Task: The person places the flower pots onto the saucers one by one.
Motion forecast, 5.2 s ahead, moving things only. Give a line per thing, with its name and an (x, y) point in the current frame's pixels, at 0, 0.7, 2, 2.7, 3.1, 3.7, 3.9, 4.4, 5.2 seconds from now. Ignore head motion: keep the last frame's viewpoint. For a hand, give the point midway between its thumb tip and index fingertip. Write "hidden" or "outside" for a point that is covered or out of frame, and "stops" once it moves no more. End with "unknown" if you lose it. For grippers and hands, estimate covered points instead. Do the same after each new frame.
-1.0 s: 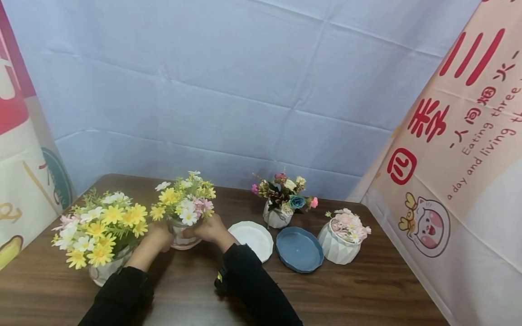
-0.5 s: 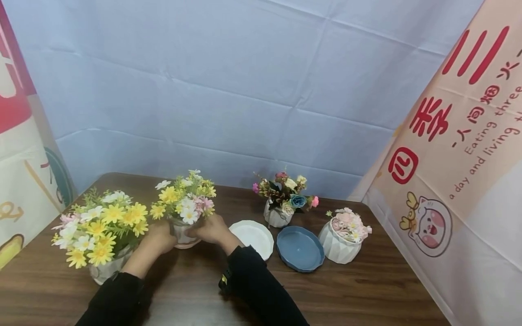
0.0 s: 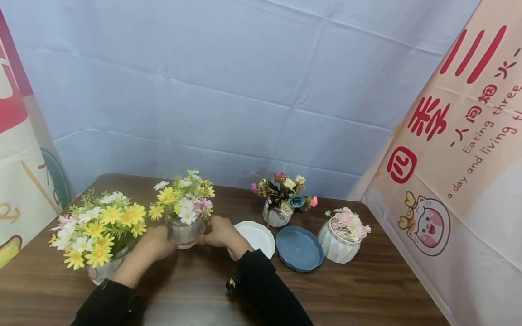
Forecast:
left hand: (176, 245) (189, 249) (212, 255) (224, 255) (230, 251) (235, 245) stops
right hand: (207, 235) (225, 227) (247, 230) (262, 228) (269, 225) (284, 226) (287, 225) (290, 217) (286, 209)

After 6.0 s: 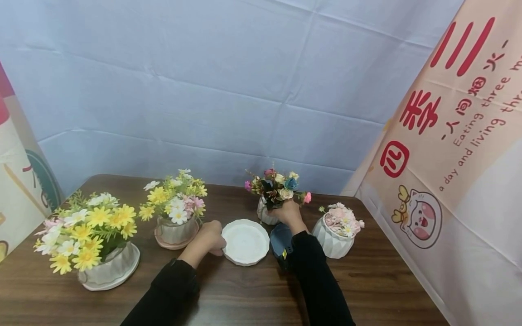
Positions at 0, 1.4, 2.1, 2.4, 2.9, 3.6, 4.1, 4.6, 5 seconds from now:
white saucer: (245, 243) (229, 227) stops
white pot of multicolored roses: (275, 198) (275, 198) (275, 198) (275, 198) (275, 198) (274, 197) (275, 192) (271, 194) (260, 193)
left hand: (226, 242) (214, 228) stops
right hand: (279, 205) (280, 206) (280, 205) (280, 206) (280, 204) (280, 203) (281, 198) (277, 199) (267, 199)

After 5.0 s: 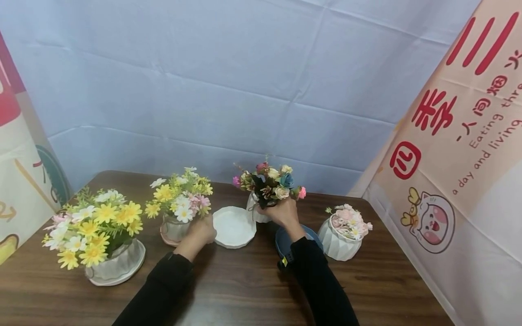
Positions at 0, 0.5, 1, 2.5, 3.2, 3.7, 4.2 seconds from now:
white pot of multicolored roses: (266, 193) (256, 195) (247, 200) (237, 211) stops
right hand: (273, 199) (263, 203) (254, 206) (242, 218) (242, 219) (243, 218) (247, 223)

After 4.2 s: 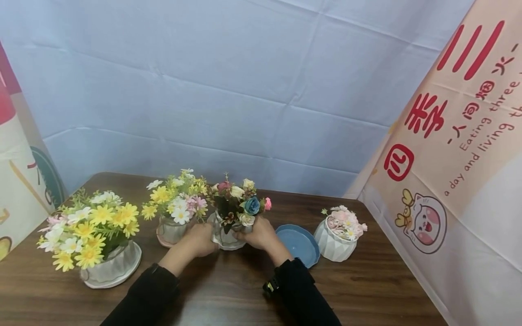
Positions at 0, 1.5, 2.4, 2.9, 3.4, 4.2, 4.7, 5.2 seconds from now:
left hand: (221, 240) (243, 254) (259, 257) (267, 255) (274, 252) (282, 258) (286, 255) (284, 244)
right hand: (244, 225) (272, 236) (287, 240) (299, 244) (311, 251) (329, 255) (345, 260) unknown

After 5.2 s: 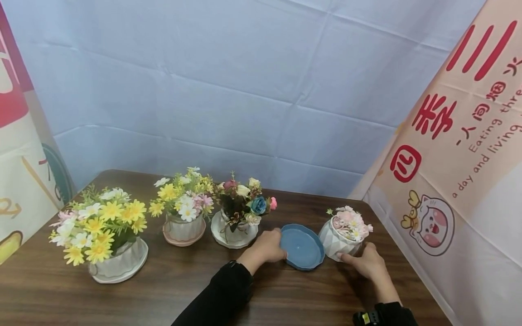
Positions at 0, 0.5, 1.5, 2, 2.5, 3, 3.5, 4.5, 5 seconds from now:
blue saucer: (301, 247) (301, 247) (301, 248) (300, 246) (295, 235) (289, 233) stops
left hand: (289, 243) (288, 250) (284, 243) (285, 242) (280, 232) (276, 230) stops

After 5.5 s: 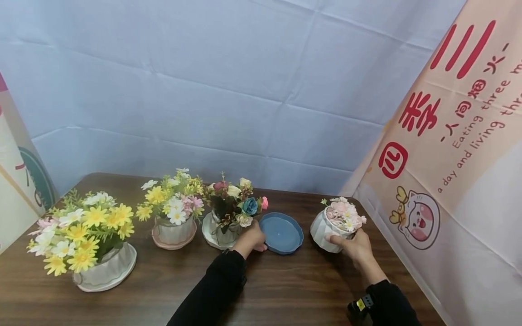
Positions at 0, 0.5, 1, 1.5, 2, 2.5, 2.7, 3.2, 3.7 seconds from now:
white ribbed pot of pale pink flowers: (336, 226) (324, 222) (311, 221) (299, 219) (291, 220) stops
right hand: (342, 232) (331, 228) (319, 226) (310, 224) (303, 223) (299, 224) (299, 224) (300, 222) (302, 221)

